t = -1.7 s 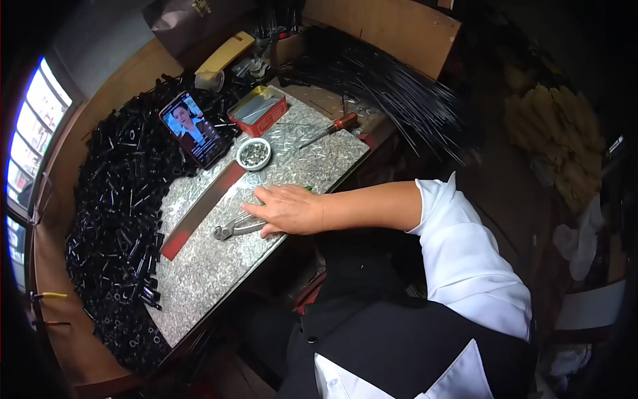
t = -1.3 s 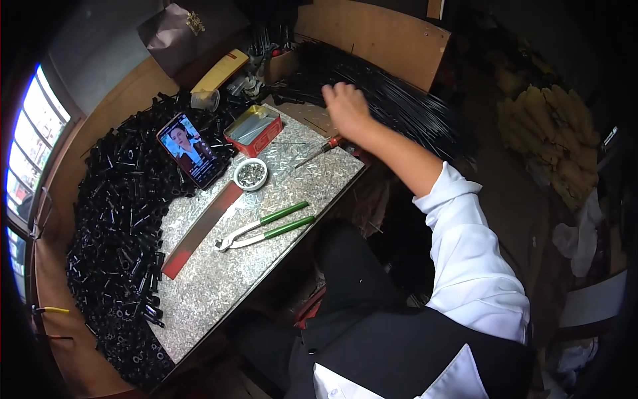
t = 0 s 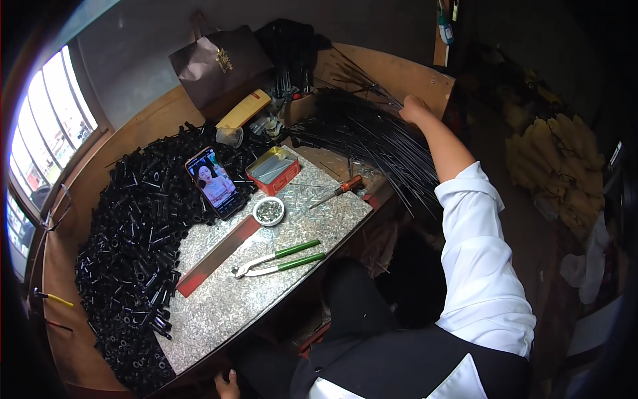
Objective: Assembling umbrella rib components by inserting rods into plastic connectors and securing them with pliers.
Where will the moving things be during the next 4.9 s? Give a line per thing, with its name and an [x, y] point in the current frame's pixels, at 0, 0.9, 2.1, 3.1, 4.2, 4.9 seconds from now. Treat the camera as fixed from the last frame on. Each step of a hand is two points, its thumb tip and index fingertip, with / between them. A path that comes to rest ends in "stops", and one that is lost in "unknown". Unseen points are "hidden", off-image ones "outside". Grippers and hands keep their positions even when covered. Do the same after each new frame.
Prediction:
bundle of black umbrella ribs: [374, 88] [247, 71] [161, 283] [168, 262] [230, 292] [233, 288]
left hand: [232, 371]/[221, 371] [216, 336]/[207, 325] [226, 292]/[152, 270] [140, 233]/[140, 224] [274, 324]/[246, 294] [278, 319]/[236, 285]
right hand: [400, 110]/[406, 106] [317, 85]/[324, 97] [236, 265]/[223, 243] [250, 318]/[247, 310] [300, 320]/[292, 315] [293, 264]/[288, 254]

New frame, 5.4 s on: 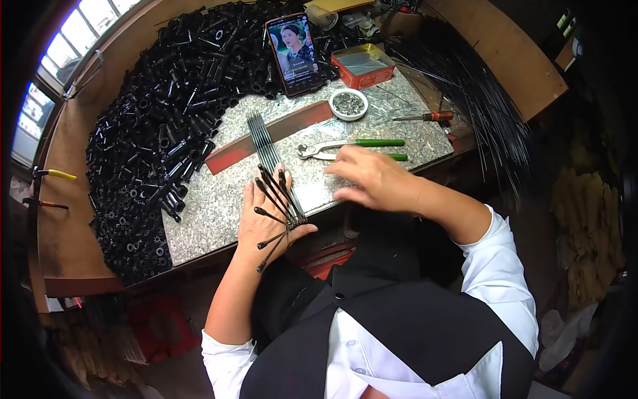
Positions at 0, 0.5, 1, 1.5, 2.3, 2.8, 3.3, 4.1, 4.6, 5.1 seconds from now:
right hand: [341, 195]/[334, 174] [332, 152]/[325, 133] [364, 69]/[363, 65] [367, 59]/[364, 56] [282, 113]/[272, 112] [281, 113]/[270, 112] [285, 109]/[284, 109] [273, 113]/[271, 112] [340, 64]/[338, 63] [374, 67]/[370, 65]

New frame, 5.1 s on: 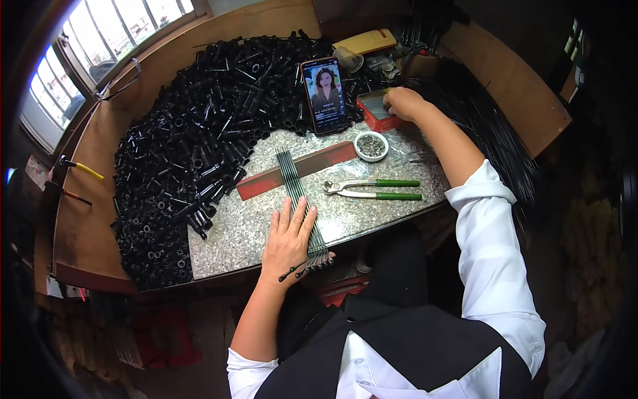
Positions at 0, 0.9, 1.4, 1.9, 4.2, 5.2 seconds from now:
right hand: [395, 110]/[392, 108] [345, 129]/[340, 126] [313, 146]/[302, 142] [310, 148]/[305, 145] [305, 149]/[299, 145] [299, 150]/[293, 146]

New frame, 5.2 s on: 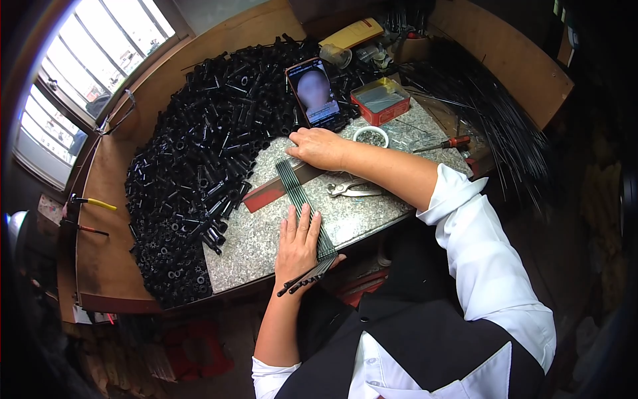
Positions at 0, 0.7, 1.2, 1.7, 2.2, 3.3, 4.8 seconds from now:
bundle of black umbrella ribs: [305, 206] [305, 207] [305, 207] [305, 208] [302, 211] [308, 241] [307, 246]
thin metal wire pin: hidden hidden hidden hidden hidden [322, 254] [291, 289]
right hand: [300, 155]/[293, 152] [362, 101]/[351, 97] [391, 102]/[386, 97] [389, 98]/[390, 93] [380, 131]/[376, 125] [370, 249]/[334, 243] [348, 271]/[319, 262]

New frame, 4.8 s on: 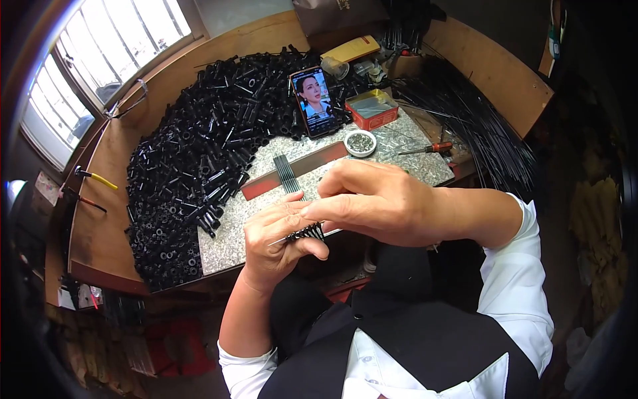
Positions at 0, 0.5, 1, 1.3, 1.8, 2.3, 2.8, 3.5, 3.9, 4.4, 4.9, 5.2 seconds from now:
bundle of black umbrella ribs: [299, 211] [310, 236] [245, 135] [273, 210] [310, 226] [341, 197] [318, 244] [323, 244] [317, 248] stops
left hand: [336, 257]/[320, 213] [324, 260]/[317, 221] [314, 214]/[305, 199] [272, 194]/[272, 195] [268, 229]/[286, 224] [312, 255]/[314, 244] [312, 209]/[295, 169] [267, 243]/[252, 205] [287, 235]/[284, 222] [289, 233]/[278, 219] [288, 231]/[291, 225] [223, 215]/[223, 210]
right hand: [334, 228]/[309, 210] [298, 233]/[295, 217] outside [263, 36]/[271, 26] [337, 196]/[314, 207] [326, 232]/[336, 226] [316, 279]/[326, 269] [313, 239]/[312, 242] [306, 245]/[298, 242] [308, 246]/[302, 244] [307, 246]/[305, 247] [310, 240]/[313, 248]

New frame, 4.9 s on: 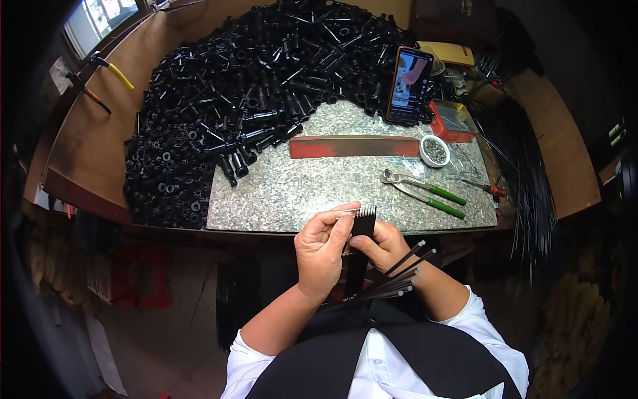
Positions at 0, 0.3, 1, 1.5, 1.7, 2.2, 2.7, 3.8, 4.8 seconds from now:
black plastic tube connector: hidden hidden hidden [269, 142] [297, 180] [326, 196] [336, 193] [348, 200] [340, 202]
left hand: [344, 218]/[349, 212] [263, 165]/[263, 158] [219, 123]/[221, 110] [265, 140]/[266, 123] [290, 178]/[292, 157] [318, 195]/[323, 175] [330, 190]/[336, 171] [339, 214]/[348, 196] [340, 219]/[343, 199]

